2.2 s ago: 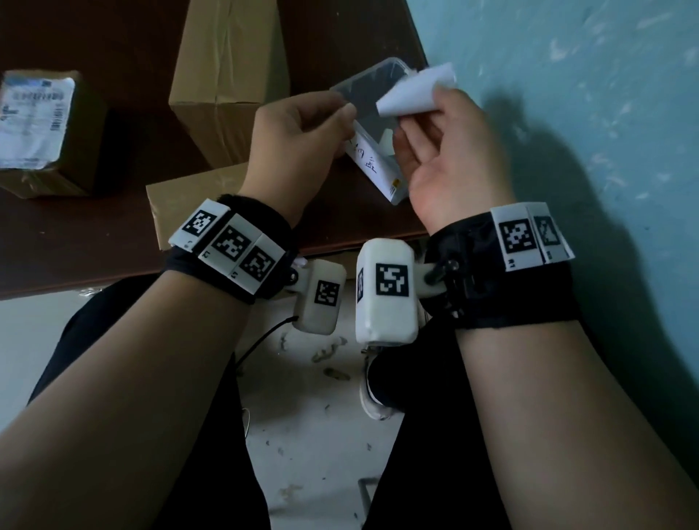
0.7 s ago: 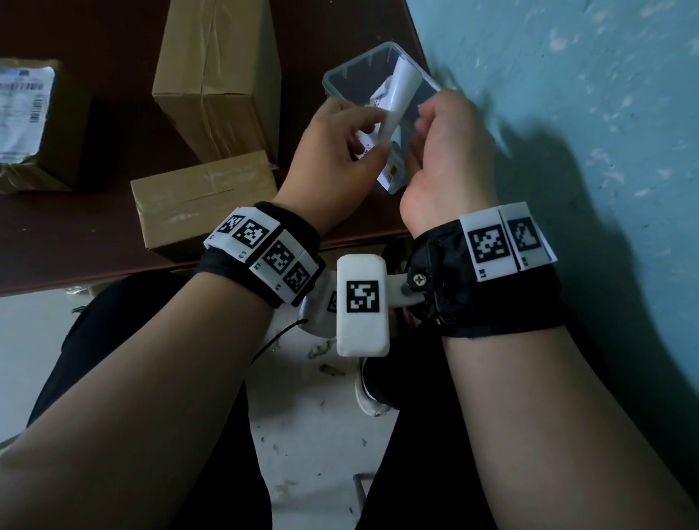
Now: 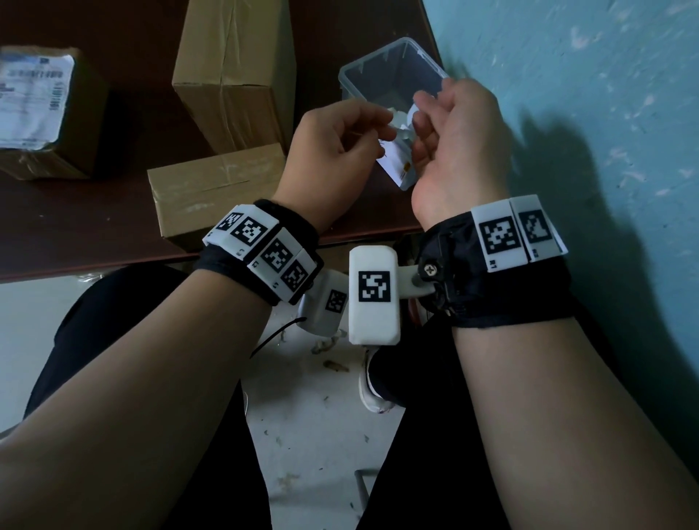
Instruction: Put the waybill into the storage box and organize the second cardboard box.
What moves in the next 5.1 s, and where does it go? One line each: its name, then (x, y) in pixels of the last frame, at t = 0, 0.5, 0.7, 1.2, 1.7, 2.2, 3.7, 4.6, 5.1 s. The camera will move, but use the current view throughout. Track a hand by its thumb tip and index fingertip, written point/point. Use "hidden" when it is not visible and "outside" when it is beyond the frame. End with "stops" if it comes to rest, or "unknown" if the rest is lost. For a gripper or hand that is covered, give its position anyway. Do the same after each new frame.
small plain taped cardboard box: (216, 193) (216, 193) (216, 193) (216, 193) (218, 198) (199, 196) (159, 147) (116, 173) (113, 178)
left hand: (360, 137)/(384, 121) (271, 120)/(288, 102) (194, 125)/(215, 112) (126, 166)/(144, 150) (154, 153)/(149, 141) (150, 146)/(165, 217) (181, 176)/(148, 144) (93, 106)/(146, 129) (67, 124)/(132, 134)
right hand: (435, 108)/(417, 94) (344, 79)/(333, 72) (266, 90)/(247, 83) (214, 117)/(195, 111) (251, 152)/(277, 145) (194, 130)/(260, 141) (190, 107)/(192, 128) (127, 189)/(165, 95) (151, 221)/(159, 92)

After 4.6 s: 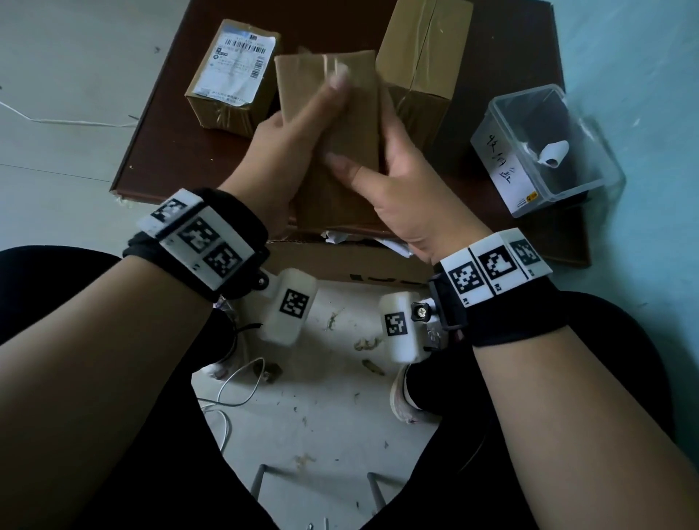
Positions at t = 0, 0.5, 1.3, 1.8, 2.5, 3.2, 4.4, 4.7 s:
small plain taped cardboard box: (333, 142) (343, 145) (374, 147) (349, 141) (366, 146) (376, 156) (342, 166) (318, 135)
left hand: (346, 87)/(353, 112) (328, 96)/(359, 115) (378, 193)/(353, 131) (338, 111)/(356, 141) (368, 140)/(341, 150) (386, 179)/(352, 148) (367, 149)/(318, 116) (277, 63)/(290, 83)
right hand: (332, 157)/(371, 89) (351, 187)/(376, 87) (386, 100)/(369, 122) (352, 132)/(359, 123) (380, 112)/(352, 135) (396, 104)/(352, 136) (319, 199)/(380, 77) (315, 176)/(351, 98)

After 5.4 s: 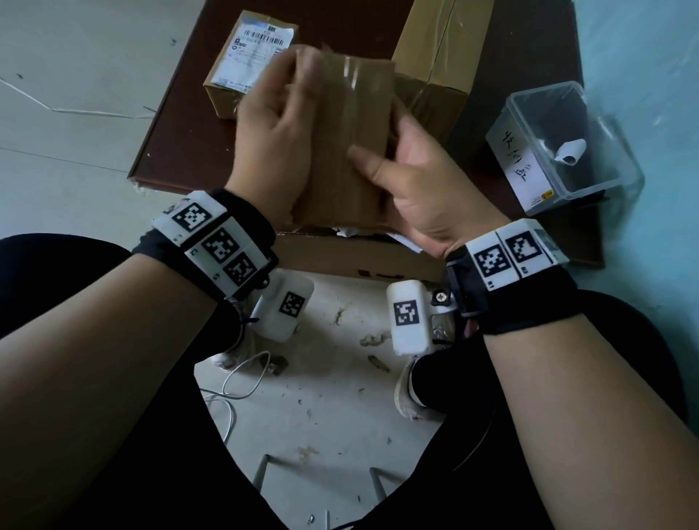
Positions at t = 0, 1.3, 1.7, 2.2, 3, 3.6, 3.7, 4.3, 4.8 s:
small plain taped cardboard box: (345, 140) (395, 142) (356, 142) (366, 148) (385, 151) (378, 150) (404, 158) (373, 107) (429, 109)
left hand: (312, 69)/(327, 78) (393, 138)/(373, 85) (357, 79)/(331, 81) (355, 78)/(338, 87) (381, 111)/(351, 95) (372, 83)/(345, 88) (412, 128)/(381, 94) (370, 65)/(314, 76) (389, 85)/(380, 137)
right hand: (352, 151)/(366, 111) (417, 114)/(417, 141) (369, 142)/(386, 121) (377, 129)/(394, 110) (400, 108)/(398, 124) (398, 106)/(402, 99) (434, 84)/(398, 120) (380, 132)/(412, 104) (469, 79)/(496, 78)

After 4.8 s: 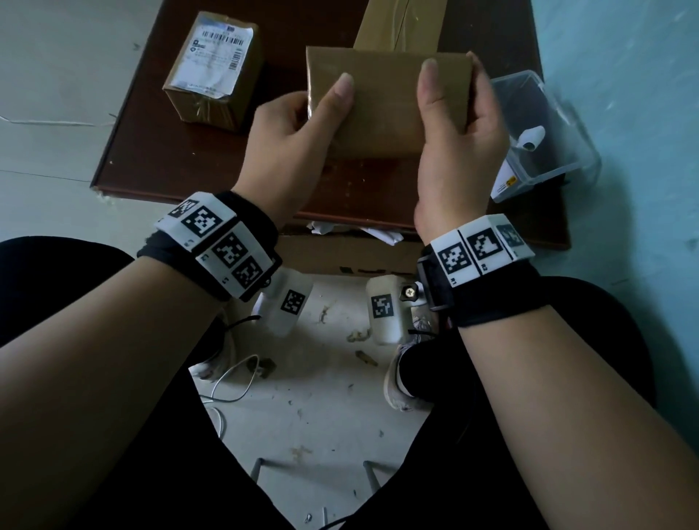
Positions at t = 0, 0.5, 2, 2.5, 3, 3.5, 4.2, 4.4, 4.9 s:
small plain taped cardboard box: (388, 103) (386, 109) (345, 109) (360, 101) (318, 115) (323, 107) (319, 94) (369, 96) (349, 92)
left hand: (345, 81)/(343, 132) (352, 90)/(337, 111) (329, 62)/(326, 83) (338, 69)/(335, 80) (312, 47)/(286, 61) (308, 42)/(295, 61) (301, 27)/(305, 70) (379, 127)/(349, 78) (353, 74)/(332, 82)
right hand: (421, 71)/(451, 70) (424, 71)/(439, 75) (392, 95)/(406, 125) (392, 73)/(408, 114) (335, 120)/(350, 147) (346, 111)/(337, 127) (344, 110)/(330, 134) (400, 93)/(349, 143) (376, 82)/(335, 119)

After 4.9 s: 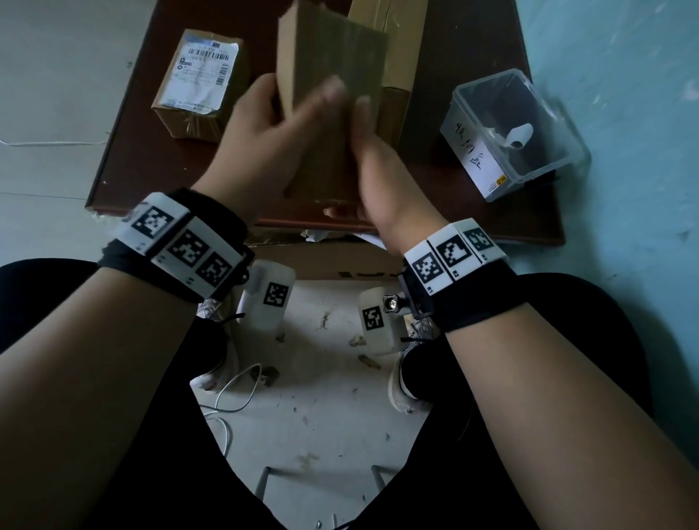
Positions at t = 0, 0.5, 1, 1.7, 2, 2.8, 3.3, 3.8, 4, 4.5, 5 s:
small plain taped cardboard box: (331, 103) (312, 125) (311, 132) (321, 139) (350, 131) (317, 138) (346, 146) (358, 117) (326, 139) (351, 125) (313, 155)
left hand: (332, 87)/(314, 94) (308, 72)/(327, 103) (294, 70)/(331, 112) (317, 74)/(327, 124) (360, 117)/(347, 138) (308, 73)/(328, 126) (342, 109)/(338, 150) (365, 144)/(333, 139) (305, 88)/(334, 137) (346, 109)/(337, 138) (310, 92)/(296, 113)
right hand: (356, 92)/(320, 129) (327, 119)/(320, 134) (320, 141)/(321, 138) (329, 130)/(329, 137) (368, 99)/(329, 128) (324, 130)/(329, 119) (363, 110)/(348, 130) (380, 91)/(376, 116) (325, 152)/(337, 131) (359, 100)/(346, 121) (296, 168)/(331, 116)

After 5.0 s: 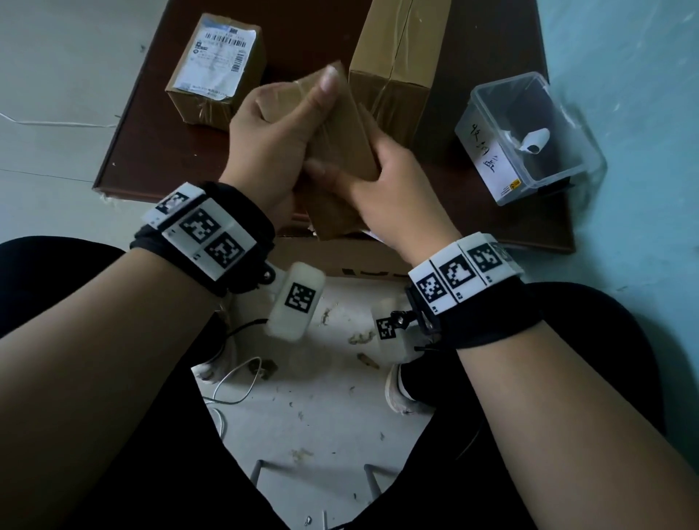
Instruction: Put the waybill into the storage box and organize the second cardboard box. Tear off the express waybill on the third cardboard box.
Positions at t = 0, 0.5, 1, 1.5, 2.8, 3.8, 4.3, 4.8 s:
small plain taped cardboard box: (328, 148) (366, 135) (354, 120) (350, 115) (348, 95) (342, 119) (327, 121) (327, 121)
large taped cardboard box: (400, 63) (400, 63) (400, 63) (400, 63) (430, 60) (422, 69) stops
left hand: (329, 83)/(313, 104) (331, 95)/(334, 116) (358, 103)/(329, 123) (361, 97)/(286, 77) (341, 125)/(343, 112) (326, 131)/(306, 124) (245, 97)/(239, 85) (194, 94)/(202, 81)
right hand: (311, 160)/(347, 109) (369, 96)/(421, 101) (377, 99)/(419, 87) (400, 110)/(399, 126) (336, 138)/(372, 113) (331, 148)/(383, 123) (330, 123)/(353, 93) (245, 104)/(258, 80)

